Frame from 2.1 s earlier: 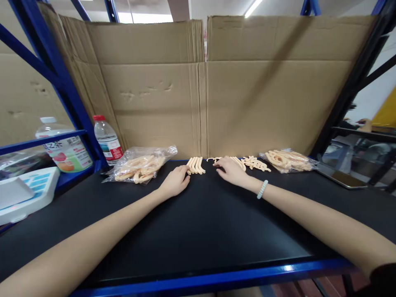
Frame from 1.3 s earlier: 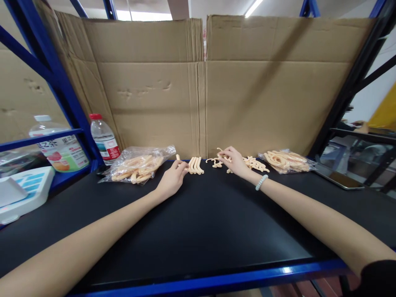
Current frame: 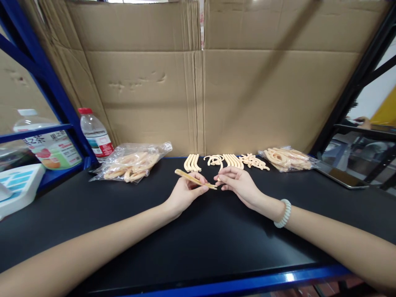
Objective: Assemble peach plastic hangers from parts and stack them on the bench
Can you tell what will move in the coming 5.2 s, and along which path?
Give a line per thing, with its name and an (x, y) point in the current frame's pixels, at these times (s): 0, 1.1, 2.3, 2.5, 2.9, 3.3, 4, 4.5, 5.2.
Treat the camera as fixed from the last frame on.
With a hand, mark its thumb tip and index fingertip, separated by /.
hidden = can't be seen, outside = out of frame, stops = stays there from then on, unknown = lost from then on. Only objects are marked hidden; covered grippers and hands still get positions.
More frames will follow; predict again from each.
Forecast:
peach plastic hanger arm: (194, 179) (197, 183) (197, 174) (195, 174) (192, 172) (192, 171) (193, 173) stops
peach plastic hanger hook: (220, 164) (215, 166) (215, 166) (216, 166) (221, 166) (209, 165) (205, 170) stops
peach plastic hanger arm: (227, 161) (227, 161) (227, 161) (227, 161) (228, 159) (232, 159) (220, 160) (221, 169) (221, 170)
left hand: (211, 188)/(204, 185) (214, 190)/(209, 192) (216, 189)/(209, 184) (215, 187)/(208, 182) (213, 183)/(204, 180) stops
right hand: (218, 177)/(220, 175) (214, 180)/(220, 183) (215, 179)/(214, 179) (227, 167)/(223, 167) (229, 168)/(225, 171) (233, 158)/(229, 158) (220, 178)/(220, 170) (214, 183)/(213, 180) (213, 188)/(216, 186)

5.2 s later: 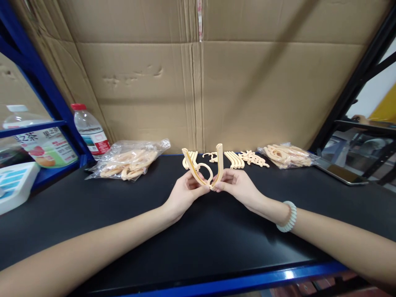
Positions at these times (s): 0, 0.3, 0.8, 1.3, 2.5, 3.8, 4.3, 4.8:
peach plastic hanger arm: (194, 172) (191, 169) (185, 173) (197, 189) (200, 176) (196, 176) stops
peach plastic hanger hook: (206, 167) (216, 162) (201, 163) (207, 176) (217, 165) stops
peach plastic hanger arm: (220, 167) (222, 166) (226, 176) (229, 184) (233, 175) stops
left hand: (213, 188)/(203, 180) (211, 184)/(202, 178) (195, 170)/(189, 168) (194, 179)/(195, 174) (186, 175)/(186, 177) (178, 169)/(186, 164) stops
right hand: (212, 186)/(215, 183) (211, 186)/(214, 183) (230, 178)/(229, 173) (235, 182)/(235, 181) (242, 174)/(241, 175) (250, 168)/(243, 170) (249, 168)/(243, 170) (246, 168)/(243, 172)

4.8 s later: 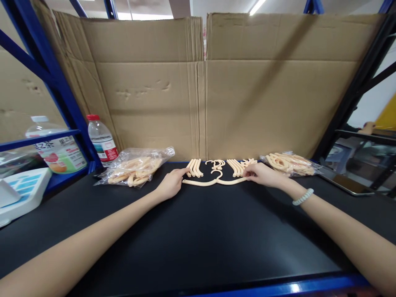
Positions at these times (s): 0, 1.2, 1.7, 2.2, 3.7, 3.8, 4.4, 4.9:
peach plastic hanger arm: (233, 182) (243, 179) stops
peach plastic hanger arm: (188, 167) (186, 167) (183, 168) (180, 161) (195, 183) (196, 184) (194, 190) (196, 191)
peach plastic hanger hook: (210, 162) (210, 162) (209, 162) (212, 152) (228, 172) (225, 172) stops
left hand: (181, 178)/(191, 171) (184, 176)/(190, 177) (183, 173)/(188, 175) (181, 169)/(184, 167) (215, 193)/(208, 190) (216, 194)/(208, 191) (216, 196)/(205, 197) (218, 200)/(207, 199)
right hand: (249, 177)/(246, 180) (220, 165)/(217, 165) (214, 168)/(212, 167) (218, 147)/(217, 149) (219, 189)/(219, 188) (219, 188)/(218, 189) (217, 190)/(219, 192) (217, 192)/(223, 195)

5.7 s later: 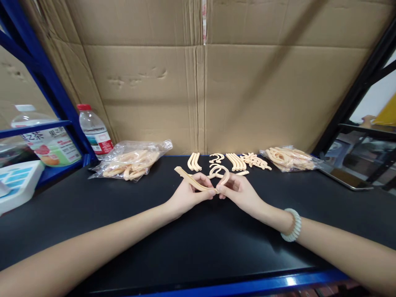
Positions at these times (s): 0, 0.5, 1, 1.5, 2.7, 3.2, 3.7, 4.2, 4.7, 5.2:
peach plastic hanger arm: (194, 182) (195, 178) (193, 176) (193, 176) (195, 175) (196, 175) (195, 175) (199, 178) (198, 177) (188, 171)
peach plastic hanger hook: (225, 170) (221, 167) (217, 164) (217, 163) (215, 166) (215, 167) (205, 170) (212, 174) (213, 172) (206, 159)
peach plastic hanger arm: (231, 161) (231, 161) (232, 160) (238, 154) (233, 170) (227, 167) (227, 167) (223, 170) (226, 171) (233, 173)
left hand: (219, 193)/(211, 189) (216, 192)/(206, 182) (214, 187)/(202, 180) (214, 186)/(203, 179) (215, 189)/(202, 180) (215, 191)/(203, 182) (216, 191)/(202, 182) (219, 199)/(205, 186) (219, 197)/(206, 185) (209, 179)/(198, 175)
right hand: (215, 188)/(221, 190) (218, 182)/(217, 181) (235, 168)/(231, 166) (240, 153)/(237, 153) (221, 185)/(219, 171) (219, 183)/(220, 174) (218, 184)/(220, 176) (218, 187)/(215, 177) (217, 189)/(221, 184) (226, 174)/(231, 170)

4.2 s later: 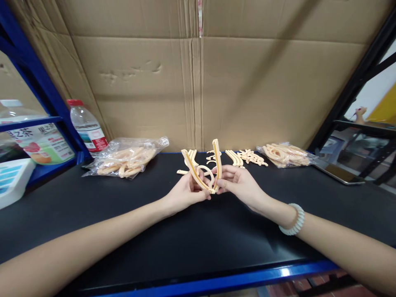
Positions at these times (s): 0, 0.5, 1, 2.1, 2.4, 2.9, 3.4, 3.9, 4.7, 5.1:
peach plastic hanger arm: (194, 174) (192, 173) (174, 169) (190, 183) (192, 181) stops
peach plastic hanger hook: (208, 170) (209, 169) (202, 155) (211, 165) stops
peach plastic hanger arm: (218, 166) (222, 167) (229, 168) (230, 179) stops
left hand: (215, 195)/(201, 182) (214, 193)/(201, 181) (205, 176)/(194, 172) (195, 182)/(198, 175) (191, 179)/(196, 176) (183, 172)/(189, 167) (185, 170)/(190, 164) (185, 170)/(189, 164) (181, 169)/(190, 164) (176, 168)/(190, 163)
right hand: (213, 183)/(211, 173) (213, 185)/(217, 180) (222, 170)/(227, 167) (231, 180)/(229, 172) (232, 177)/(231, 175) (234, 176)/(230, 173) (235, 176)/(230, 173) (251, 169)/(251, 172) stops

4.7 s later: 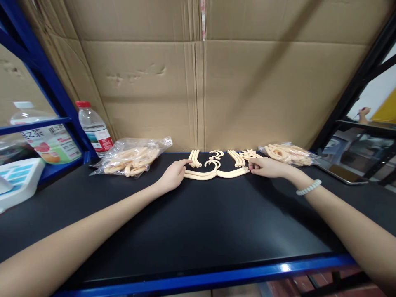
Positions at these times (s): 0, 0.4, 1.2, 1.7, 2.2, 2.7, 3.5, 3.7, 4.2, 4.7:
peach plastic hanger arm: (190, 158) (190, 158) (186, 158) (181, 157) (173, 153) (198, 170) (201, 165) (195, 163) (193, 174) (195, 178)
peach plastic hanger hook: hidden hidden hidden (218, 154) (216, 153) (228, 151) (222, 163) (226, 149) (225, 158) (221, 162)
left hand: (184, 168)/(193, 163) (180, 167)/(193, 162) (182, 166)/(188, 168) (180, 161)/(185, 162) (178, 156)/(182, 156) (200, 174)/(202, 179) (207, 175)/(203, 158) (205, 171)/(200, 168) (210, 180)/(202, 179) (212, 183)/(203, 185)
right hand: (255, 171)/(253, 172) (255, 170)/(253, 172) (250, 159)/(247, 161) (225, 157)/(221, 156) (217, 157)/(216, 158) (230, 148)/(228, 149) (224, 164)/(226, 162) (224, 167)/(223, 162) (218, 176)/(217, 177) (216, 181)/(220, 181)

